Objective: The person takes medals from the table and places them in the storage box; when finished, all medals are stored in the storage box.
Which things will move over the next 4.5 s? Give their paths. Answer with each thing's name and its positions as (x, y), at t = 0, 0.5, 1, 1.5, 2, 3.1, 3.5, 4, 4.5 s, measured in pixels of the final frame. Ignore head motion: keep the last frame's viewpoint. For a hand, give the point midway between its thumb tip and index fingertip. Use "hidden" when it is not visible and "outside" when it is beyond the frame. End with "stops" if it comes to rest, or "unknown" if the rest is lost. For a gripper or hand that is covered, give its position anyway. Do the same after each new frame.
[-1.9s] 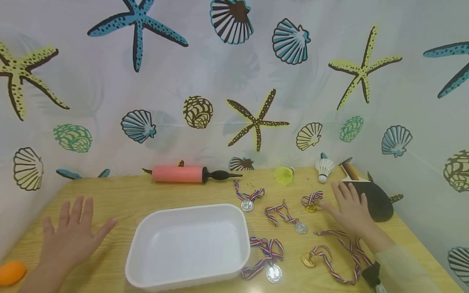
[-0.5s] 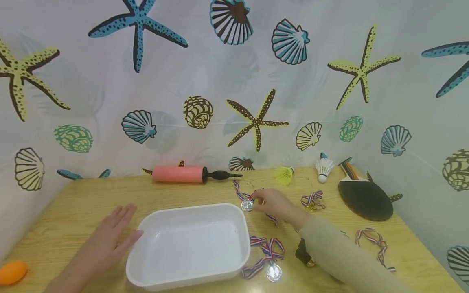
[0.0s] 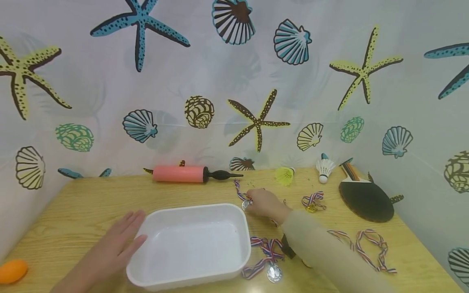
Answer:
silver medal with striped ribbon: (246, 204) (247, 204) (249, 205) (258, 188) (264, 174) (224, 162) (189, 182) (173, 206) (168, 229)
right hand: (234, 198) (235, 200) (239, 197) (247, 179) (253, 170) (215, 158) (184, 174) (169, 196) (165, 214)

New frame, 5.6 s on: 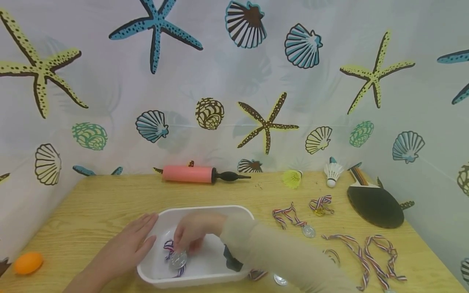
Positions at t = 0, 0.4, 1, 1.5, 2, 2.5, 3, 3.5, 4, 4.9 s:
silver medal with striped ribbon: (178, 259) (172, 267) (173, 272) stops
silver medal with striped ribbon: (280, 279) (280, 279) (280, 279) (280, 279) (280, 279) (280, 279) (282, 274) (283, 277) (288, 261) (302, 215)
right hand: (172, 239) (166, 247) (162, 249) (173, 227) (224, 217) (262, 243) (268, 257) (269, 259) (264, 241) (285, 203)

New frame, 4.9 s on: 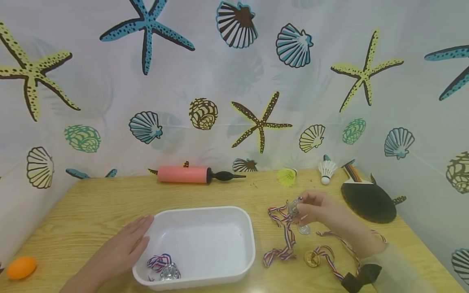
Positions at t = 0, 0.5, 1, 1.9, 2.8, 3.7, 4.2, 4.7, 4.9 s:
silver medal with striped ribbon: (295, 212) (294, 179) (265, 169) (208, 211) (198, 257) (197, 269) (194, 271) stops
right hand: (279, 201) (278, 174) (255, 167) (203, 202) (192, 243) (191, 254) (191, 252) (201, 238) (205, 231)

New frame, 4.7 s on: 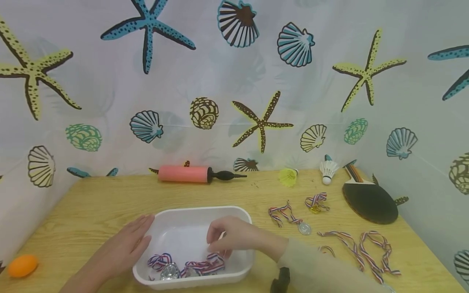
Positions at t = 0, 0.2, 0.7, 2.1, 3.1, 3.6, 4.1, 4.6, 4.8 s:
silver medal with striped ribbon: (304, 228) (304, 228) (304, 228) (303, 224) (305, 189) (291, 189) (273, 201) (235, 230) (220, 241)
right hand: (201, 237) (205, 231) (247, 205) (285, 214) (290, 181) (277, 182) (258, 194) (224, 216) (210, 226)

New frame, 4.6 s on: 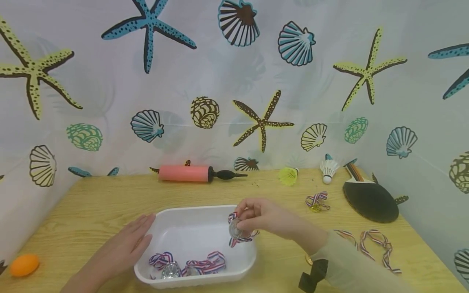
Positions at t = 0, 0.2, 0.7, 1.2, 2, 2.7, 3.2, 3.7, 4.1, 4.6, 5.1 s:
silver medal with striped ribbon: (236, 229) (221, 240) (214, 264) (220, 262) (229, 266) (225, 267) stops
right hand: (225, 215) (211, 225) (205, 248) (209, 244) (218, 250) (200, 251) (197, 255) (197, 252) (216, 232) (276, 227) (294, 245)

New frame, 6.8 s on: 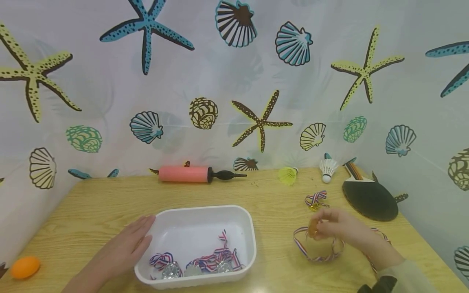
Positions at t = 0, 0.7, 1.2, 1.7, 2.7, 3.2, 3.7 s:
gold medal with striped ribbon: (314, 229) (310, 204) (309, 191) (307, 171) (257, 129) (222, 174) (220, 208)
right hand: (293, 217) (292, 200) (293, 188) (289, 171) (245, 135) (217, 172) (215, 201)

